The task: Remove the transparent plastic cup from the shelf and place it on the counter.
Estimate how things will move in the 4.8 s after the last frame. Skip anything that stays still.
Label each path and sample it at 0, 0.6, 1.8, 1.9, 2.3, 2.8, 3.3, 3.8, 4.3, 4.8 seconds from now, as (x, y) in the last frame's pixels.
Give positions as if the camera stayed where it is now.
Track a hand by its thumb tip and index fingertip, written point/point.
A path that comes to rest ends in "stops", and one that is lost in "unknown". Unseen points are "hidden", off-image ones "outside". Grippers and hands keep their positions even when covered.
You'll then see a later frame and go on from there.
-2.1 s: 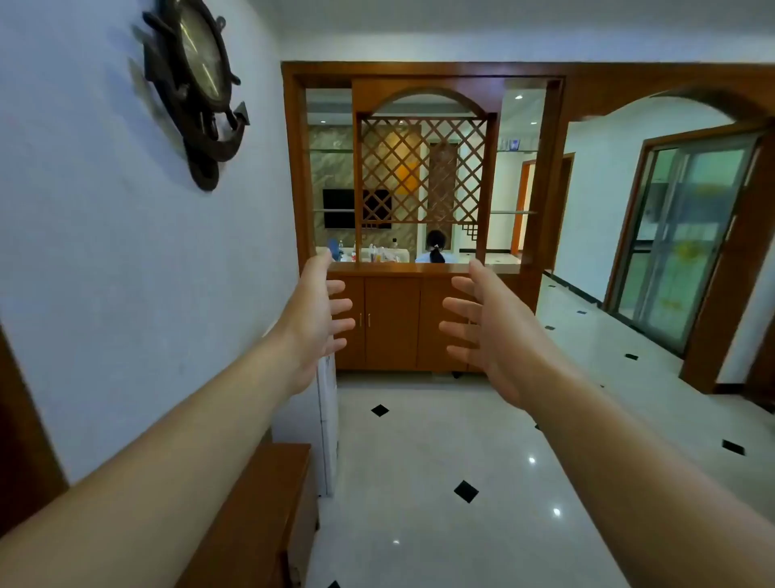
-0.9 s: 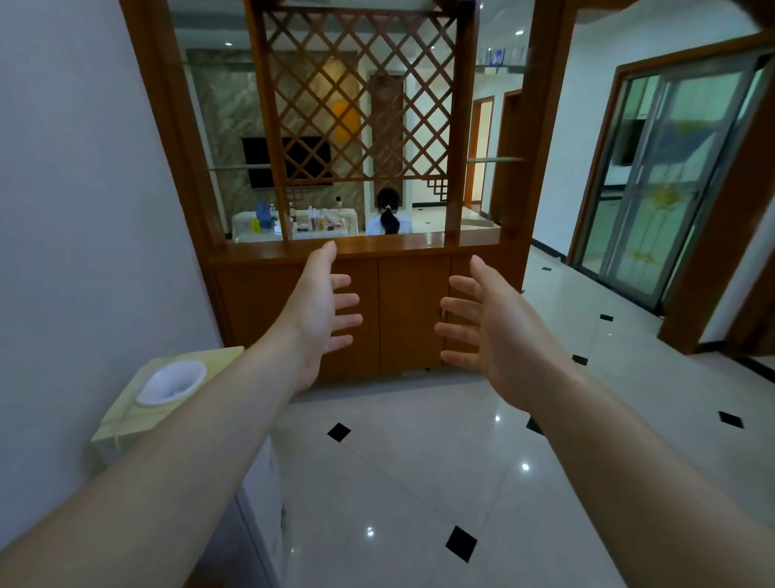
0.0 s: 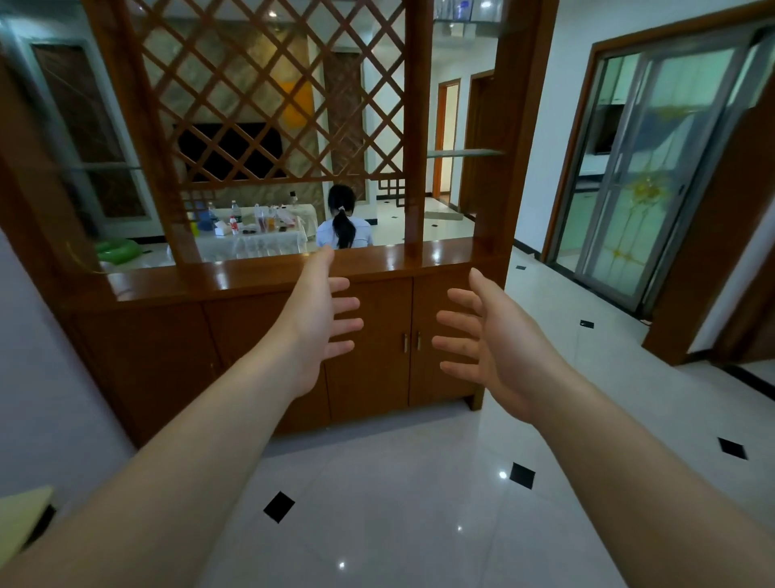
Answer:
left hand: (327, 247)/(349, 278) (393, 196)/(402, 220) (443, 126)/(446, 144) (443, 110)/(447, 128) (457, 51)/(460, 71) outside/(468, 16) outside outside outside outside
right hand: (470, 275)/(451, 291) (474, 205)/(463, 222) (489, 127)/(477, 140) (488, 114)/(476, 126) (497, 57)/(485, 68) outside/(498, 10) outside outside outside outside

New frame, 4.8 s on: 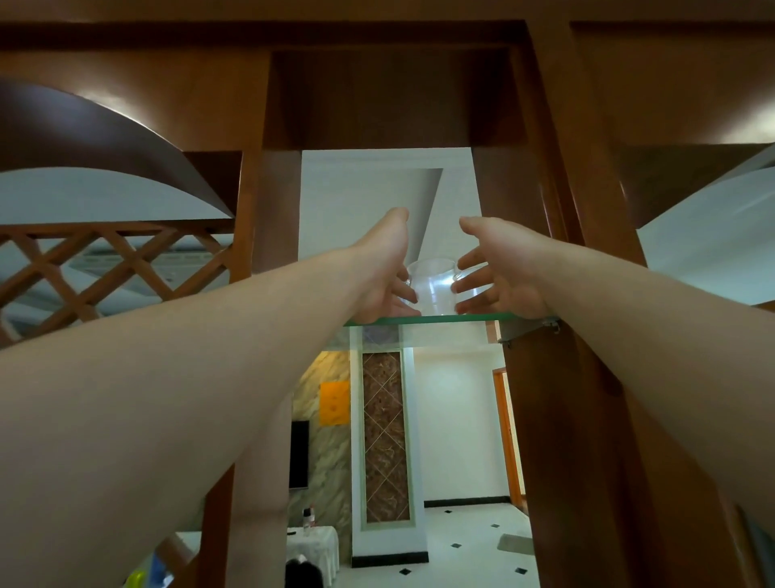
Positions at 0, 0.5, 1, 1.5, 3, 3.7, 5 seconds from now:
transparent plastic cup: (432, 287) (420, 275) (375, 250) (277, 276) outside outside outside
left hand: (408, 219)/(406, 273) (392, 197)/(394, 264) (332, 162)/(348, 244) (210, 140)/(256, 241) outside outside outside
right hand: (455, 231)/(454, 267) (450, 220)/(440, 259) (404, 181)/(398, 231) (306, 176)/(312, 233) outside outside outside

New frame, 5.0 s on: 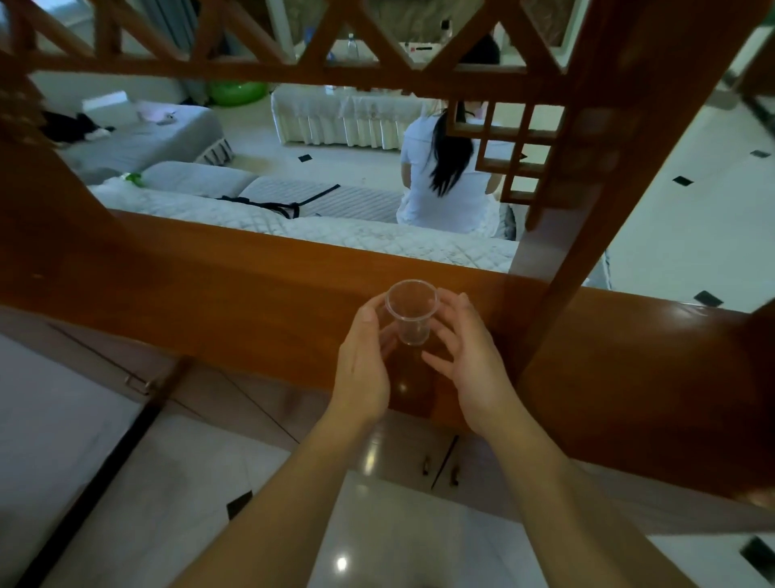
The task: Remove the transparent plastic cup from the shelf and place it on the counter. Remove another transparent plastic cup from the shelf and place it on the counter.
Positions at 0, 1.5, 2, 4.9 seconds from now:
transparent plastic cup: (413, 312) (363, 339) stops
left hand: (367, 300)/(397, 288) (342, 264)/(386, 252) (526, 83)/(612, 45) unknown
right hand: (459, 292)/(430, 284) (509, 298)/(481, 283) outside unknown

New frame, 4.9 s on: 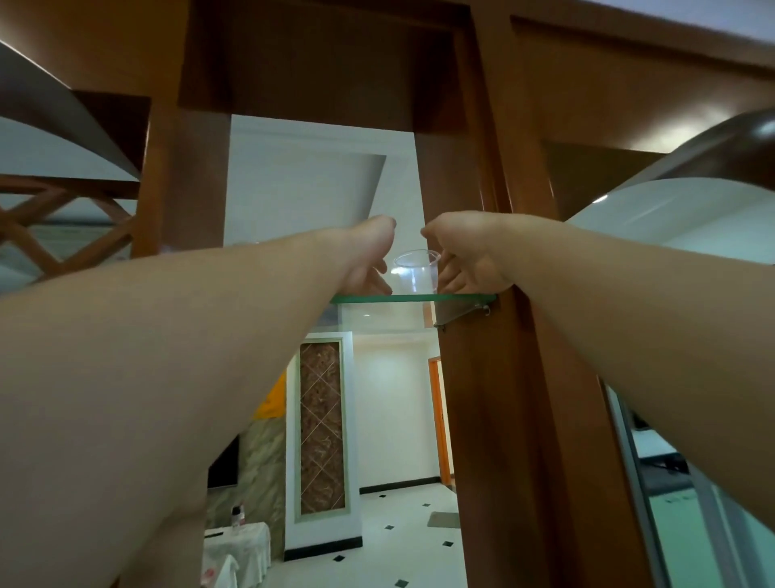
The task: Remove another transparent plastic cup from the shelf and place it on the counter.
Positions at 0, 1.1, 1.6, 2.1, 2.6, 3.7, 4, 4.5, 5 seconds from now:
transparent plastic cup: (415, 273) (393, 264) (346, 236) (82, 232) hidden outside outside outside outside
left hand: (386, 225)/(379, 263) (386, 227)/(369, 254) (335, 182)/(321, 220) (59, 130)/(73, 208) unknown
right hand: (424, 242)/(436, 261) (396, 233)/(403, 247) (350, 190)/(363, 216) (84, 131)/(134, 194) unknown

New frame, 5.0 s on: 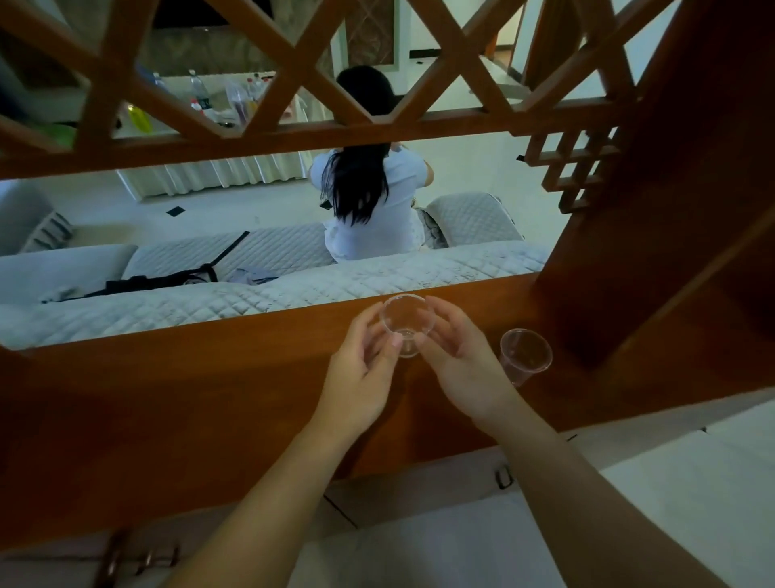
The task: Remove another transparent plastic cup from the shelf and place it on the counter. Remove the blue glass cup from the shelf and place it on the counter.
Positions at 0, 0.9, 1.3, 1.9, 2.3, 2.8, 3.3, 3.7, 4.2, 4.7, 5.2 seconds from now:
transparent plastic cup: (407, 324) (406, 339) (406, 342) (406, 346) (406, 346) (406, 346) (406, 346) hidden hidden hidden hidden
left hand: (395, 340)/(384, 303) (406, 351)/(390, 322) (408, 356)/(391, 326) (377, 330)/(363, 307) (399, 303)/(393, 282) outside unknown
right hand: (416, 338)/(426, 298) (434, 318)/(417, 315) (432, 322)/(416, 320) (448, 320)/(443, 315) (523, 312)/(499, 293) outside unknown

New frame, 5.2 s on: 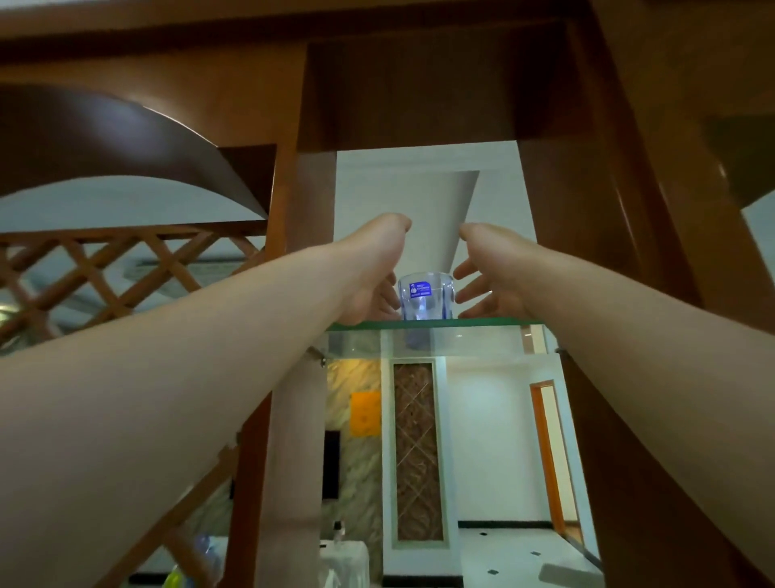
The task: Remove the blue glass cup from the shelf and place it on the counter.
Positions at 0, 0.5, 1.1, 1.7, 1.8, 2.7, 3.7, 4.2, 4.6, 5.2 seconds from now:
blue glass cup: (426, 297) (426, 297) (432, 294) (439, 262) (443, 251) (349, 213) outside outside outside outside
left hand: (407, 230)/(393, 286) (401, 235)/(392, 272) (403, 235)/(396, 292) (421, 199)/(422, 237) (422, 190)/(427, 226) (293, 139)/(322, 182) outside outside outside unknown
right hand: (463, 237)/(457, 268) (480, 241)/(471, 267) (476, 240)/(469, 265) (486, 209)/(461, 241) (487, 197)/(464, 230) (396, 131)/(379, 185) outside outside outside unknown

